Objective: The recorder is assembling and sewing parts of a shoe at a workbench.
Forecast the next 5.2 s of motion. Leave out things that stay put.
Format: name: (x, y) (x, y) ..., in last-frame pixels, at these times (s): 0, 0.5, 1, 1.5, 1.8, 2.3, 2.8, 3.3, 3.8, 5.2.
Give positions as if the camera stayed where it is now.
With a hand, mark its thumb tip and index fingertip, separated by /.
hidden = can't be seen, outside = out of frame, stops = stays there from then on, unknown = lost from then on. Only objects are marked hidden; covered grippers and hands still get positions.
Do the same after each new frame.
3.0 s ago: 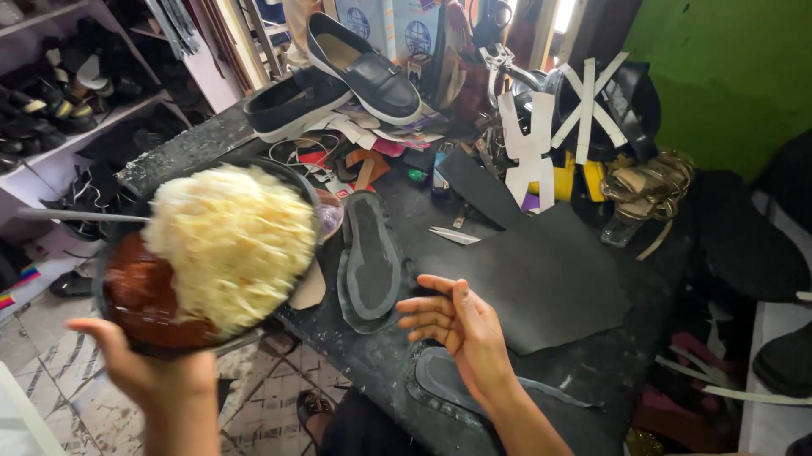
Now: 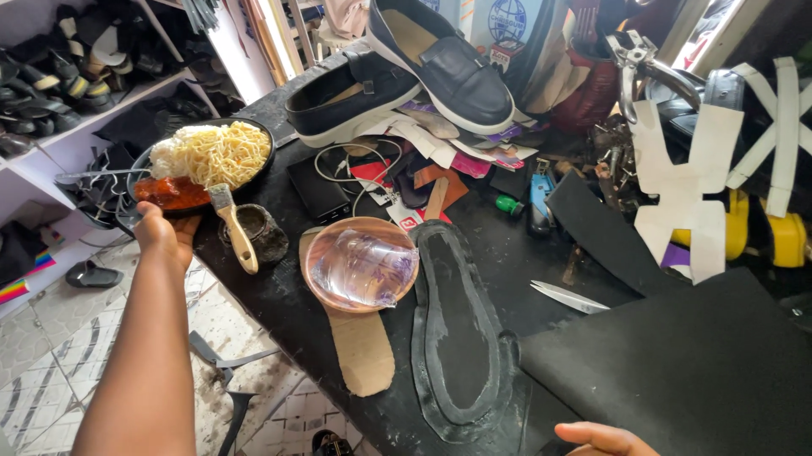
black plate of spaghetti, rice and sauce with utensil: (203, 165) (200, 166) (116, 168) outside (112, 411) outside outside outside outside outside
left hand: (142, 199)/(165, 190) (155, 200)/(153, 208) (58, 219)/(62, 228) outside outside outside outside outside outside outside

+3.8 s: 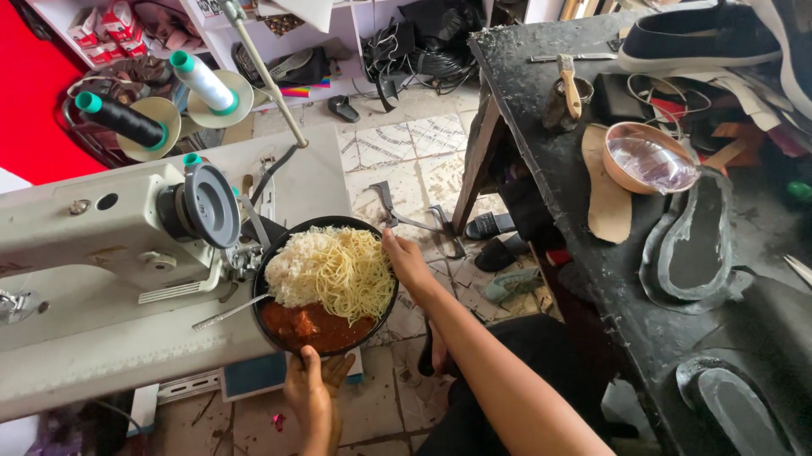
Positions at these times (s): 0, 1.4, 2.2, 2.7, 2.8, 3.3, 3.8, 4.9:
black leather-wrapped insole: (749, 426) (749, 426) (749, 426) (749, 426) (749, 426) (749, 426) outside outside
left hand: (308, 344)/(314, 338) (295, 360)/(300, 353) (267, 385)/(296, 355) (386, 378)/(404, 376) (443, 377)/(451, 367) outside outside outside
right hand: (388, 231)/(376, 252) (398, 270)/(388, 256) (430, 280)/(407, 281) (559, 381)/(533, 349) (633, 440)/(607, 392) outside outside outside

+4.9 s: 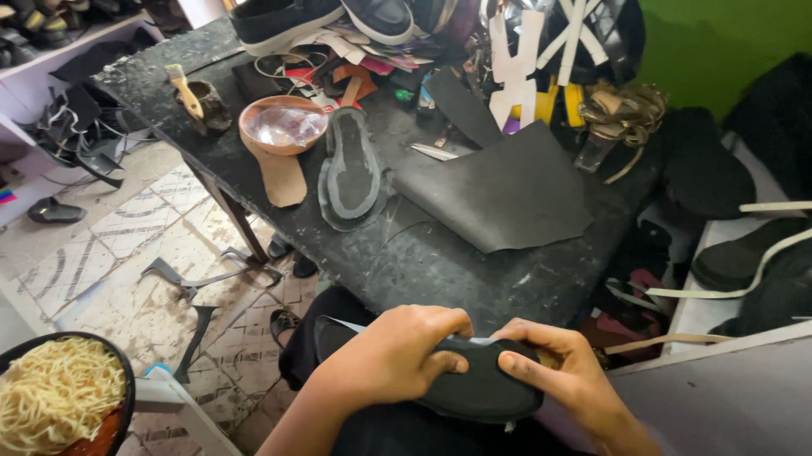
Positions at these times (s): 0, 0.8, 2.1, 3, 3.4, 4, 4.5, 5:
black leather-wrapped insole: (431, 371) (415, 373) (417, 367) (428, 315) (417, 328) (470, 331) (470, 332) (471, 338)
left hand: (465, 370)/(460, 340) (454, 377)/(450, 347) (453, 368)/(447, 347) (371, 286)/(369, 287) (336, 297)/(326, 271) (428, 310)/(426, 291) (455, 312)/(454, 297) (458, 326)/(458, 302)
right hand: (502, 364)/(487, 355) (488, 371)/(471, 348) (491, 358)/(482, 346) (480, 371)/(479, 333) (504, 372)/(501, 338) (531, 328)/(542, 326) (478, 320)/(488, 308) (480, 326)/(484, 315)

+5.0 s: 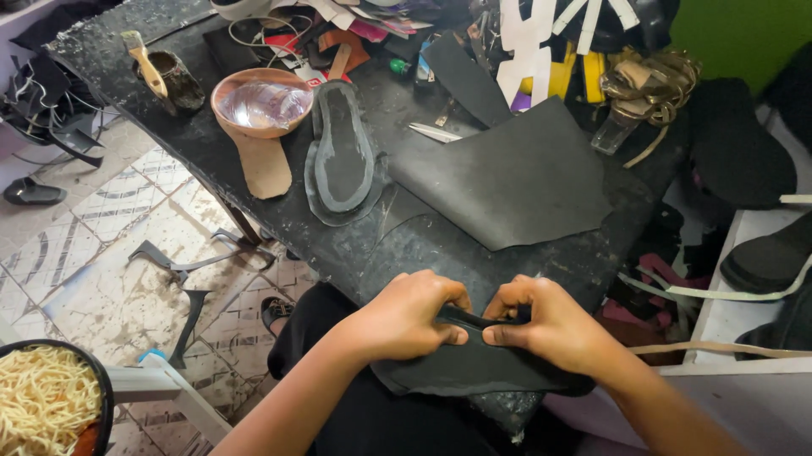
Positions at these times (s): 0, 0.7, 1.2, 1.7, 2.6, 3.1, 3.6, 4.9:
black leather-wrapped insole: (476, 356) (475, 361) (475, 366) (480, 378) (488, 376) (480, 373) (481, 369) (476, 378)
left hand: (462, 342)/(462, 314) (466, 344)/(462, 327) (470, 346)/(465, 328) (475, 354)/(478, 335) (501, 378)/(501, 337) (497, 374)/(500, 347) (498, 369)/(510, 351) (529, 434)/(543, 391)
right hand: (486, 341)/(491, 328) (485, 344)/(485, 335) (496, 385)/(490, 360) (477, 431)/(499, 376) (530, 356)/(527, 351) (533, 355)/(535, 347) (535, 372)/(525, 355) (543, 364)/(551, 357)

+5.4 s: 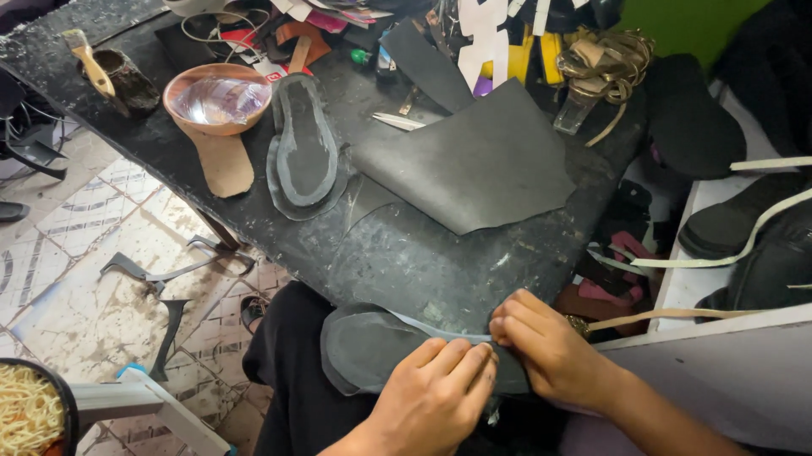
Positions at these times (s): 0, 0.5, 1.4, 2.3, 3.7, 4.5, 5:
black leather-wrapped insole: (429, 356) (426, 356) (430, 351) (439, 355) (417, 334) (419, 336) (425, 338)
left hand: (478, 398)/(488, 357) (482, 388)/(485, 356) (484, 391)/(483, 351) (468, 395)/(471, 344) (469, 382)/(477, 349) (480, 384)/(492, 324) (481, 389)/(489, 337)
right hand: (508, 347)/(504, 342) (512, 370)/(487, 342) (502, 358)/(483, 332) (532, 351)/(522, 326) (514, 345)/(490, 322) (500, 362)/(506, 331) (527, 334)/(522, 318)

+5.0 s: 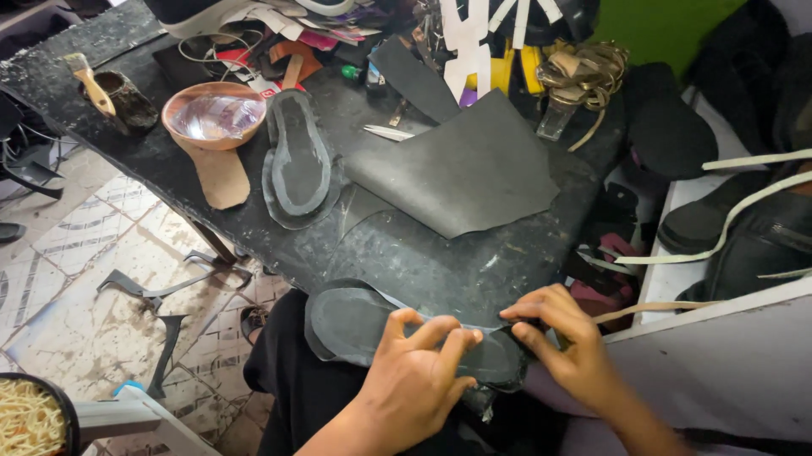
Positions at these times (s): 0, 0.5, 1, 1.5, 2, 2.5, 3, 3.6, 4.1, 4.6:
left hand: (470, 386)/(476, 336) (480, 394)/(485, 323) (480, 389)/(481, 324) (482, 384)/(484, 324) (486, 387)/(493, 336) (483, 398)/(490, 335) (482, 394)/(487, 319) (485, 399)/(491, 325) (488, 398)/(490, 329) (488, 393)/(488, 330)
right hand: (513, 332)/(508, 318) (498, 343)/(494, 328) (500, 338)/(503, 330) (524, 354)/(495, 328) (523, 337)/(523, 317) (515, 337)/(513, 330) (512, 351)/(497, 330) (509, 358)/(494, 334) (513, 362)/(508, 337) (503, 367)/(491, 337)

